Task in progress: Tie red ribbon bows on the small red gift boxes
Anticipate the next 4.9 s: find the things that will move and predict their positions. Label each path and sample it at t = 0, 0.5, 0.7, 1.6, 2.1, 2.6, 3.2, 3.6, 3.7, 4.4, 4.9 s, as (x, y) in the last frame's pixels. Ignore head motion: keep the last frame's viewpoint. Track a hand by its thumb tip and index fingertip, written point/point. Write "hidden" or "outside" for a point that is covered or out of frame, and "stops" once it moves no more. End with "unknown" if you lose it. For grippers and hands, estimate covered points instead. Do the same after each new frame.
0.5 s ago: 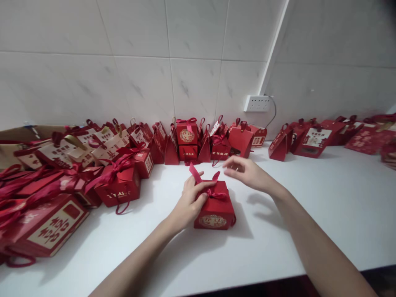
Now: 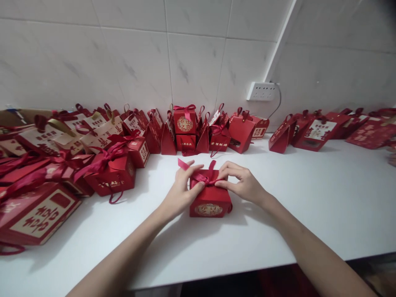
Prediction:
red gift box with ribbon bow and gold emblem: (210, 196) (211, 196) (211, 196) (212, 199) (212, 199) (212, 200) (212, 201) (210, 199) (209, 199) (197, 202) (203, 199)
left hand: (203, 181)/(202, 165) (201, 183)/(185, 196) (199, 182)/(186, 192) (199, 187)/(184, 194) (200, 184)/(187, 195) (198, 195)/(186, 198) (196, 200)/(182, 197) (199, 198)/(187, 185) (198, 195)/(190, 181) (197, 185)/(197, 172) (205, 187)/(190, 166)
right hand: (215, 182)/(218, 185) (216, 182)/(216, 182) (217, 183)/(216, 183) (230, 177)/(229, 184) (221, 173)/(235, 193) (222, 186)/(229, 187) (226, 190)/(233, 189) (224, 168)/(223, 174) (222, 172)/(221, 179) (213, 186)/(215, 191) (214, 192)/(211, 193)

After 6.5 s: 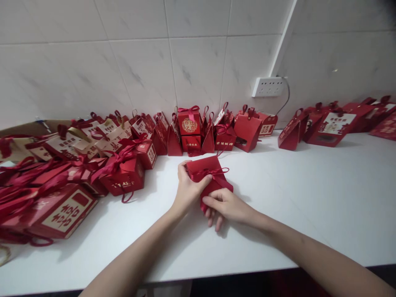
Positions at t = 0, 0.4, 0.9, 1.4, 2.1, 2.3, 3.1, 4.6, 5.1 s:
left hand: (209, 174)/(192, 163) (208, 173)/(193, 164) (207, 172)/(192, 164) (207, 172)/(192, 164) (210, 175)/(193, 162) (212, 178)/(196, 164) (198, 171)/(196, 178) (197, 171)/(196, 174) (202, 176)/(200, 179)
right hand: (198, 200)/(206, 212) (202, 205)/(213, 216) (212, 202)/(231, 216) (223, 190)/(235, 194) (224, 175)/(224, 166) (221, 174)/(225, 175) (223, 167)/(231, 177) (216, 196)/(222, 151) (215, 194)/(226, 149)

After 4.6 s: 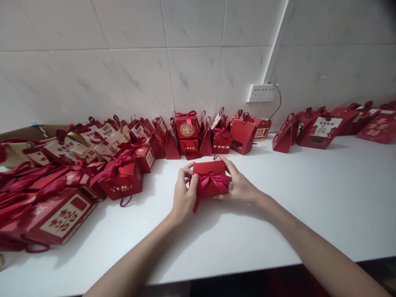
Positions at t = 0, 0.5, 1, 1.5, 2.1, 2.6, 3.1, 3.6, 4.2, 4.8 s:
red gift box with ribbon bow and gold emblem: (210, 179) (209, 177) (210, 178) (212, 171) (268, 183) outside hidden hidden hidden hidden
left hand: (195, 174)/(194, 177) (199, 179)/(198, 181) (212, 193)/(217, 193) (182, 168)/(181, 171) (190, 174)/(187, 176) (372, 242)/(340, 223) unknown
right hand: (214, 197)/(218, 154) (213, 195)/(222, 152) (212, 196)/(227, 155) (216, 189)/(233, 147) (311, 173)/(257, 170) unknown

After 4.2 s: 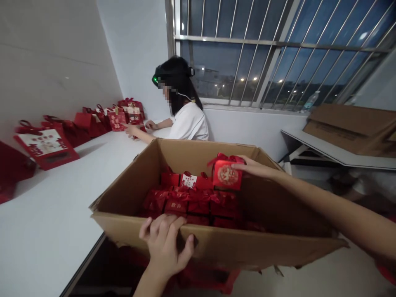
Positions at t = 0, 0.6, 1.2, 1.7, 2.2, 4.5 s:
red gift box with ribbon bow and gold emblem: (227, 173) (226, 166) (241, 198) (235, 211) hidden hidden
left hand: (188, 233)/(185, 222) (187, 231)/(185, 221) (187, 231)/(188, 220) (188, 231)/(191, 220) outside/(161, 271) unknown
right hand: (230, 167)/(229, 161) (235, 158)/(227, 164) (252, 207)/(242, 192) (244, 206)/(237, 207) unknown

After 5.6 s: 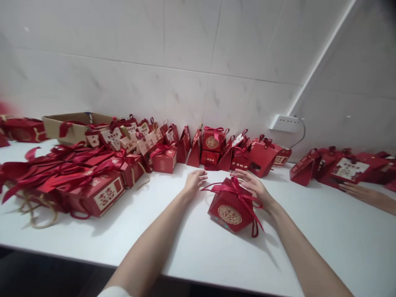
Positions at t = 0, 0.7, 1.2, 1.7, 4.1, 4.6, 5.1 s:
left hand: (205, 168)/(207, 170) (210, 169)/(214, 180) (201, 176)/(205, 178) outside unknown
right hand: (241, 182)/(234, 172) (244, 180)/(235, 187) unknown

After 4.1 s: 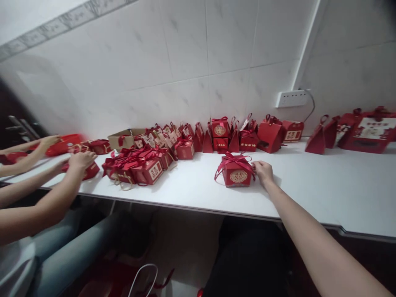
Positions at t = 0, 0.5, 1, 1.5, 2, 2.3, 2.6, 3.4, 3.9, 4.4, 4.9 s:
red gift box with ribbon bow and gold emblem: (88, 170) (88, 170) (88, 170) (88, 170) (176, 166) (176, 164) (173, 159) stops
right hand: (252, 161)/(251, 163) (253, 164)/(251, 164) (253, 164)/(252, 165) (248, 172)/(247, 172) (246, 172)/(246, 175) (247, 173)/(248, 177) (248, 172)/(250, 176) (246, 173)/(247, 180) (244, 172)/(245, 179) (253, 159)/(247, 160) (241, 169)/(239, 149)

